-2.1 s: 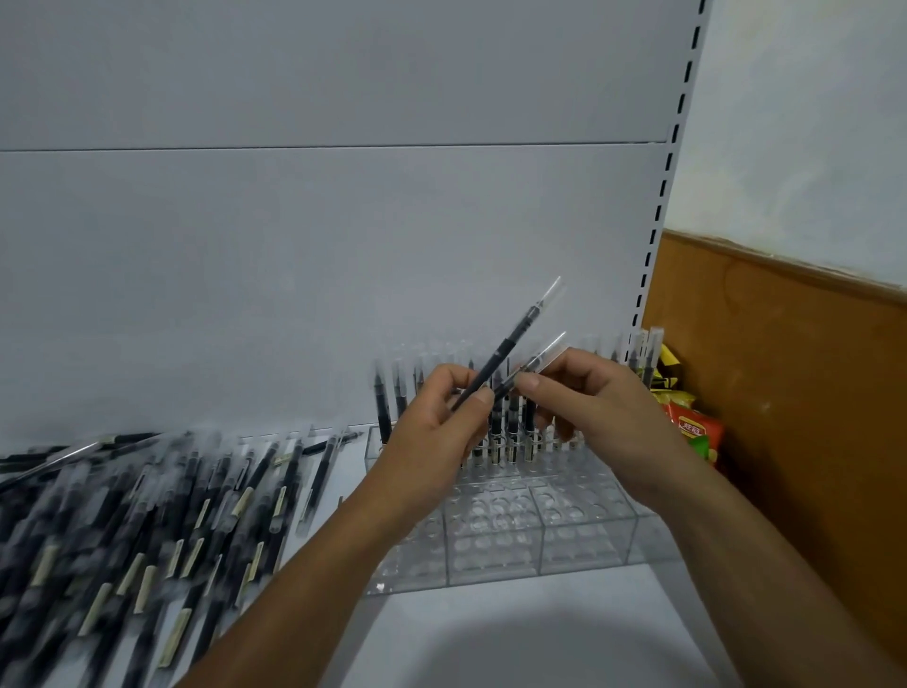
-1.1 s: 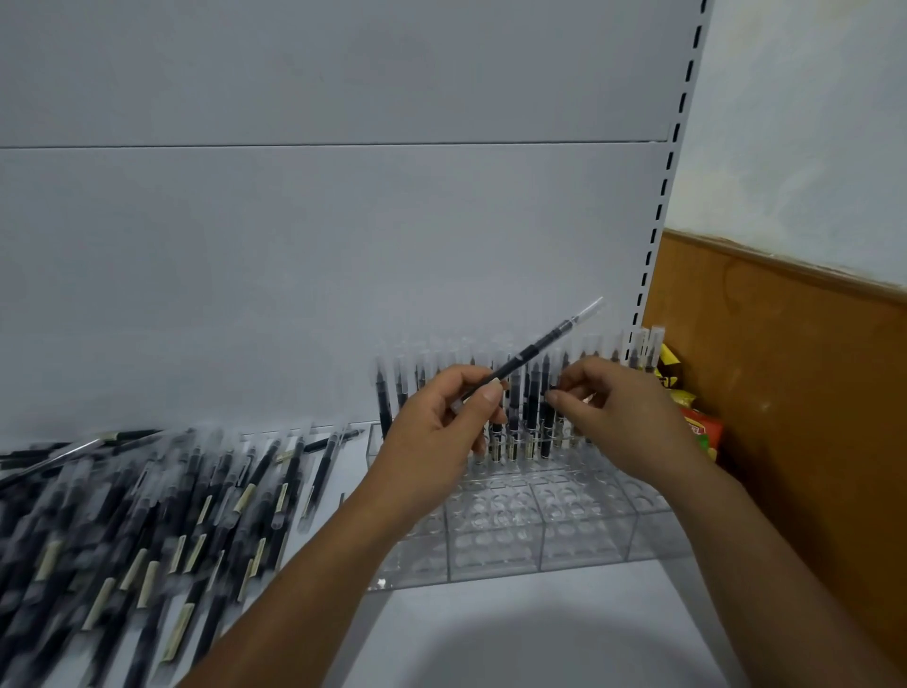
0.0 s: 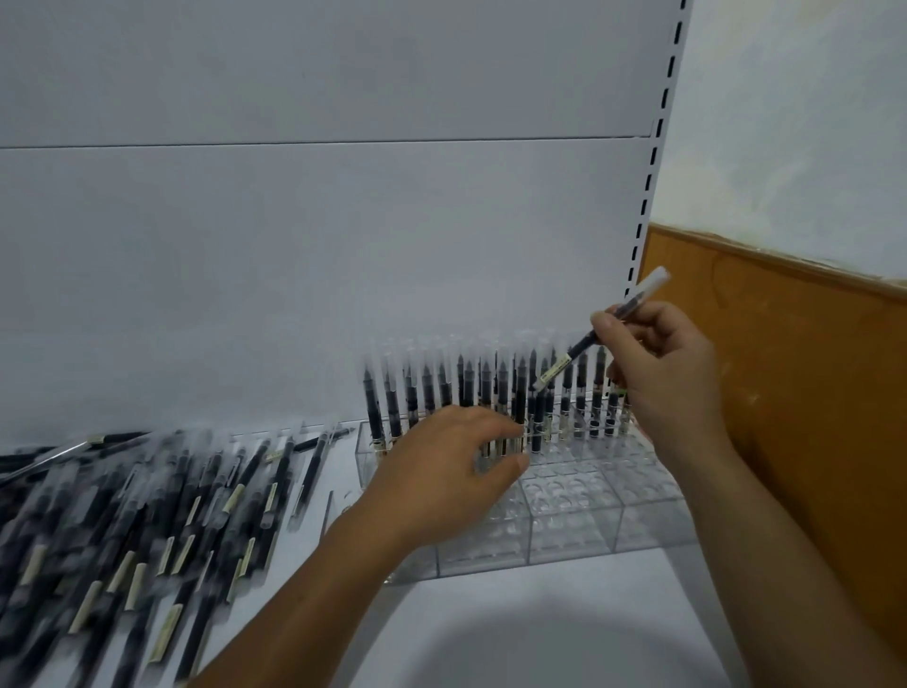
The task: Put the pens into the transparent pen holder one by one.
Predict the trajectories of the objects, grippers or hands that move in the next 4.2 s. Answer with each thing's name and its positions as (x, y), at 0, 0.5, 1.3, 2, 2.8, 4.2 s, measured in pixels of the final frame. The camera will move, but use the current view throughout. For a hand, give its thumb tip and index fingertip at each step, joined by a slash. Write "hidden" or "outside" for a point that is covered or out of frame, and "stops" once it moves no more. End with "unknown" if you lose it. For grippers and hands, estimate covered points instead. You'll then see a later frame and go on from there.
black pen with clear cap: (598, 332) (565, 389) hidden hidden hidden hidden
black pen with clear cap: hidden hidden hidden hidden (258, 443) (536, 299)
left hand: (529, 449)/(527, 415) (531, 451)/(528, 428) (441, 385)/(451, 380) (219, 539)/(197, 478) (212, 523)/(175, 444) (409, 338)/(431, 330)
right hand: (600, 315)/(602, 317) (555, 369)/(565, 362) (497, 396)/(509, 398) (251, 493)/(278, 470) (261, 464)/(257, 441) (539, 331)/(527, 323)

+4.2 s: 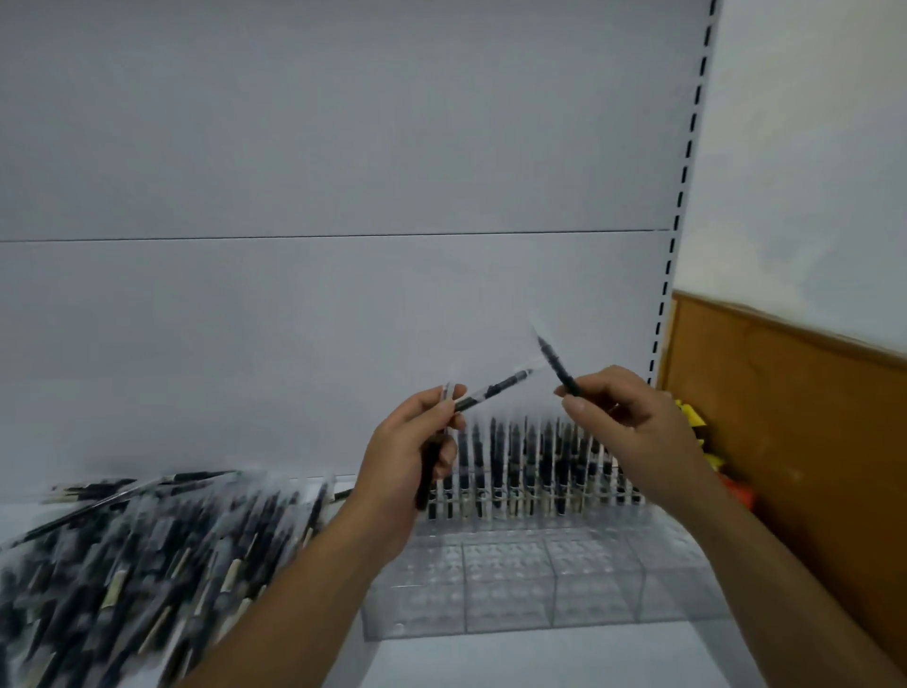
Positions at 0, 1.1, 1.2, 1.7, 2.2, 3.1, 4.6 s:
black pen with clear cap: (563, 373) (606, 451) (601, 457) hidden hidden hidden hidden
black pen with clear cap: (485, 394) (566, 425) (567, 425) (566, 428) (667, 398) hidden hidden
black pen with clear cap: (432, 447) (502, 470) (501, 471) (503, 470) (533, 456) (543, 461) (652, 440)
left hand: (450, 402)/(469, 394) (523, 432)/(540, 418) (521, 432)/(538, 419) (523, 432)/(540, 418) (558, 457)/(557, 435) (560, 466)/(563, 440) (581, 545)/(584, 512)
right hand: (565, 401)/(555, 393) (598, 444)/(601, 437) (594, 450)/(597, 443) (601, 426)/(600, 436) (682, 379)/(677, 380) (605, 438)/(621, 459) (666, 390)/(663, 387)

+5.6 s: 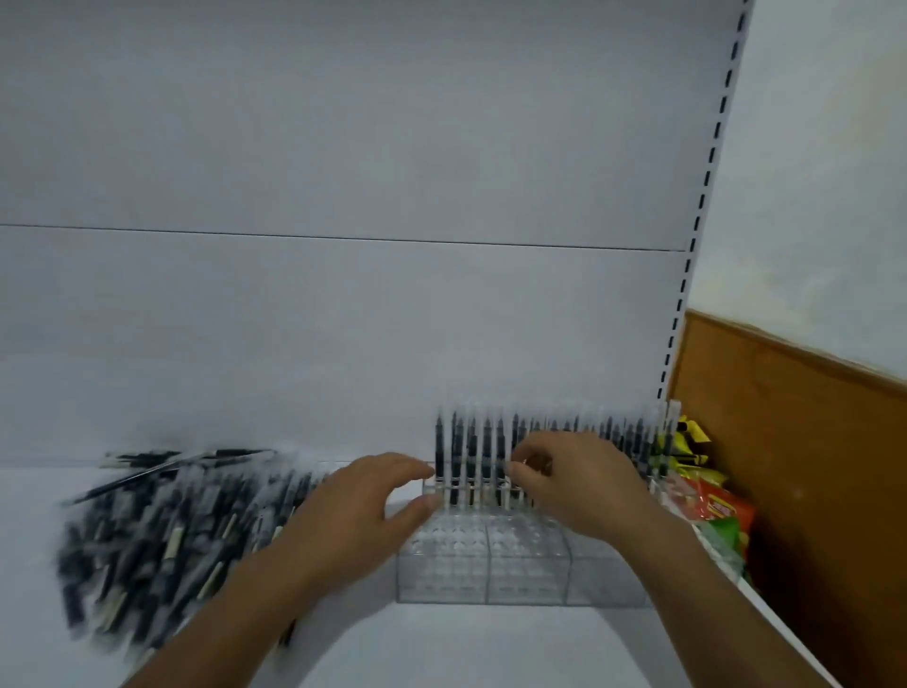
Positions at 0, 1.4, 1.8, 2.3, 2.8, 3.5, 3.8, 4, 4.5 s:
black pen with clear cap: hidden (405, 452) (458, 452) (462, 455) (463, 455) (519, 408) (614, 399) (653, 403) (681, 420)
black pen with clear cap: hidden hidden hidden hidden hidden (447, 404) (540, 412) (579, 431) (598, 444)
black pen with clear cap: hidden hidden hidden hidden (350, 456) (441, 386) (534, 395) (573, 414) (584, 437)
left hand: (440, 493)/(442, 461) (349, 505)/(339, 475) (358, 517)/(341, 506) (366, 500)/(340, 497) (359, 456)/(359, 474) (452, 388)/(463, 387) (544, 398)/(556, 399) (583, 423)/(592, 422) (589, 446)/(594, 441)
right hand: (502, 456)/(507, 460) (399, 448)/(404, 421) (454, 462)/(455, 430) (458, 466)/(461, 434) (457, 466)/(461, 434) (514, 418)/(519, 395) (607, 401)/(616, 381) (648, 403)/(654, 384) (673, 425)/(679, 419)

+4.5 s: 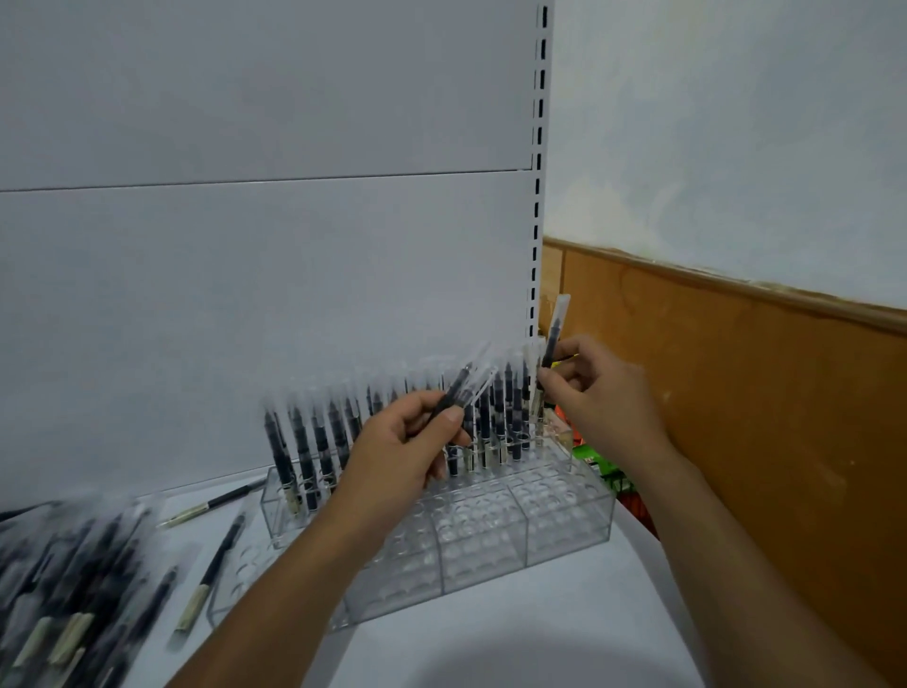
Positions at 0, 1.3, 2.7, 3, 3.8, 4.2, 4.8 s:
black pen with clear cap: (445, 400) (459, 407) (456, 408) (459, 398) (281, 423) (272, 435) (273, 472)
left hand: (451, 410)/(459, 402) (462, 411)/(478, 401) (463, 414)/(474, 409) (466, 405)/(483, 395) (283, 502)/(276, 447) (285, 506)/(279, 454) (283, 510)/(277, 457)
right hand: (541, 365)/(547, 356) (503, 379)/(497, 390) (530, 376)/(532, 389) (468, 386)/(465, 398) (282, 396)/(293, 402) (268, 396)/(283, 400) (262, 454)/(282, 459)

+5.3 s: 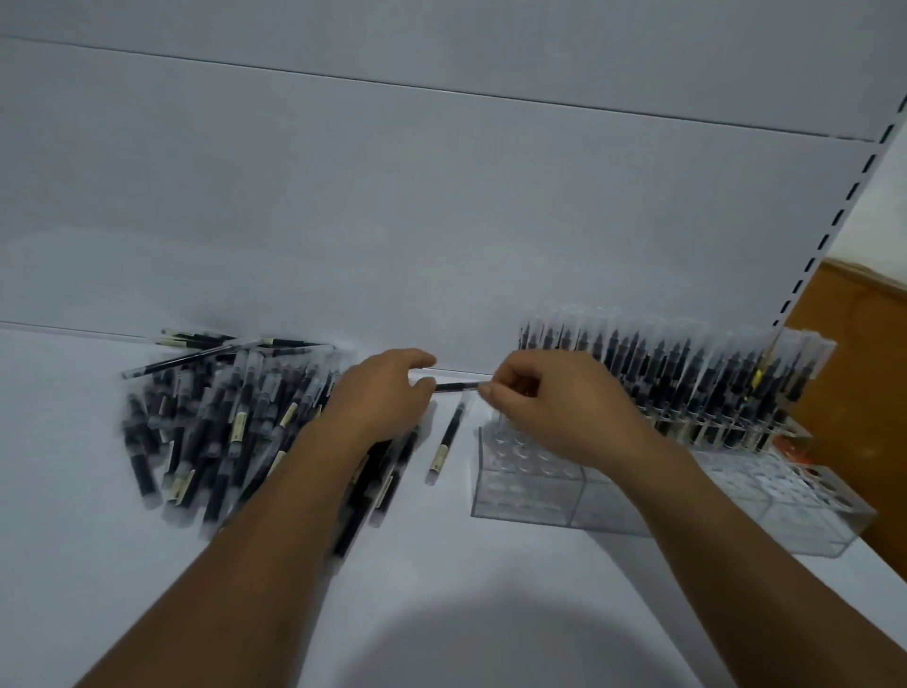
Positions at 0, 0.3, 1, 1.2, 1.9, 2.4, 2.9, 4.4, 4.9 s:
black pen with clear cap: (448, 438) (438, 461) (456, 404) (478, 365) (560, 374) (598, 355) (606, 352) (544, 375) (545, 386)
black pen with clear cap: (451, 387) (451, 387) (432, 391) (444, 394) (429, 397) (436, 422) (431, 394) (499, 322) (512, 330)
left hand: (431, 376)/(437, 356) (422, 393)/(424, 413) (418, 383)/(426, 376) (423, 382)/(430, 382) (418, 403)/(412, 403) (434, 417)/(416, 415) (420, 389)/(413, 400) (502, 344)/(516, 341) (513, 351)/(528, 348)
right hand: (477, 380)/(490, 396) (430, 420)/(429, 426) (441, 386)/(442, 388) (475, 372)/(481, 357) (550, 380)/(565, 347) (583, 357)/(604, 340) (592, 355)/(609, 339) (541, 362)/(543, 355) (561, 357)/(558, 361)

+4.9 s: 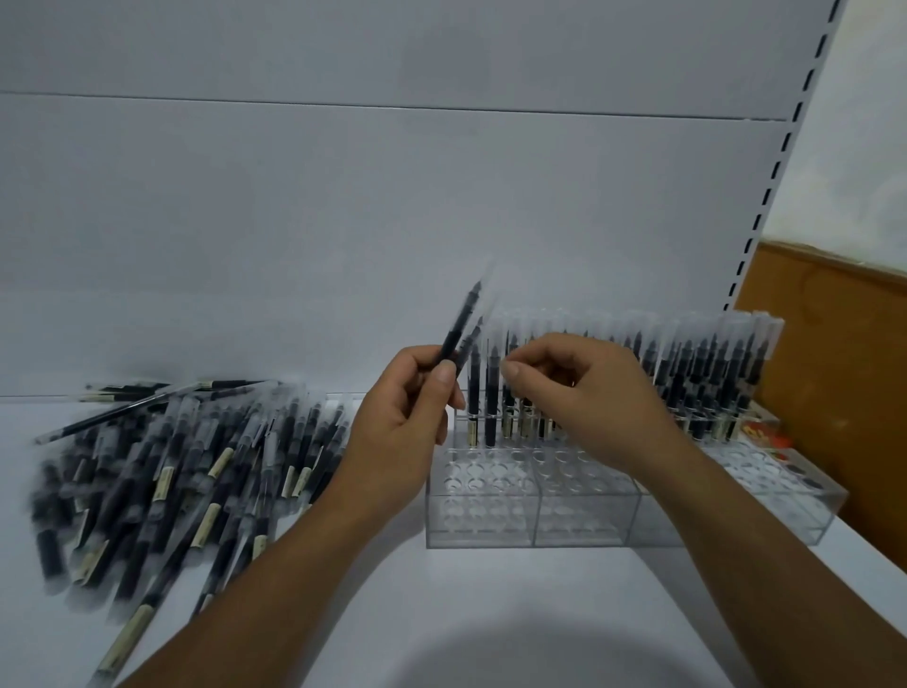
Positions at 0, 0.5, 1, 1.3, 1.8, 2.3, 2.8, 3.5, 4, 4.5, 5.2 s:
black pen with clear cap: (451, 342) (472, 357) (476, 366) (475, 373) (478, 373) (541, 328) (561, 347) (537, 396) hidden hidden hidden
black pen with clear cap: (458, 359) (522, 338) (535, 362) (520, 384) (516, 398) hidden hidden hidden hidden hidden hidden
left hand: (450, 364)/(469, 359) (465, 373)/(476, 361) (469, 385)/(481, 371) (472, 387)/(483, 371) (472, 388)/(482, 371) (488, 407)/(478, 392) (494, 428)/(476, 390) (485, 421)/(473, 391) (364, 398)/(367, 384) (234, 647)/(242, 527) (296, 532)/(237, 536)
right hand: (506, 365)/(504, 370) (550, 313)/(543, 318) (540, 334)/(546, 337) (519, 355)/(522, 359) (522, 370)/(519, 366) (557, 311)/(553, 325) (563, 323)/(569, 329) (529, 379)/(545, 390) (511, 367)/(512, 382) (244, 655)/(252, 582) (285, 636)/(347, 621)

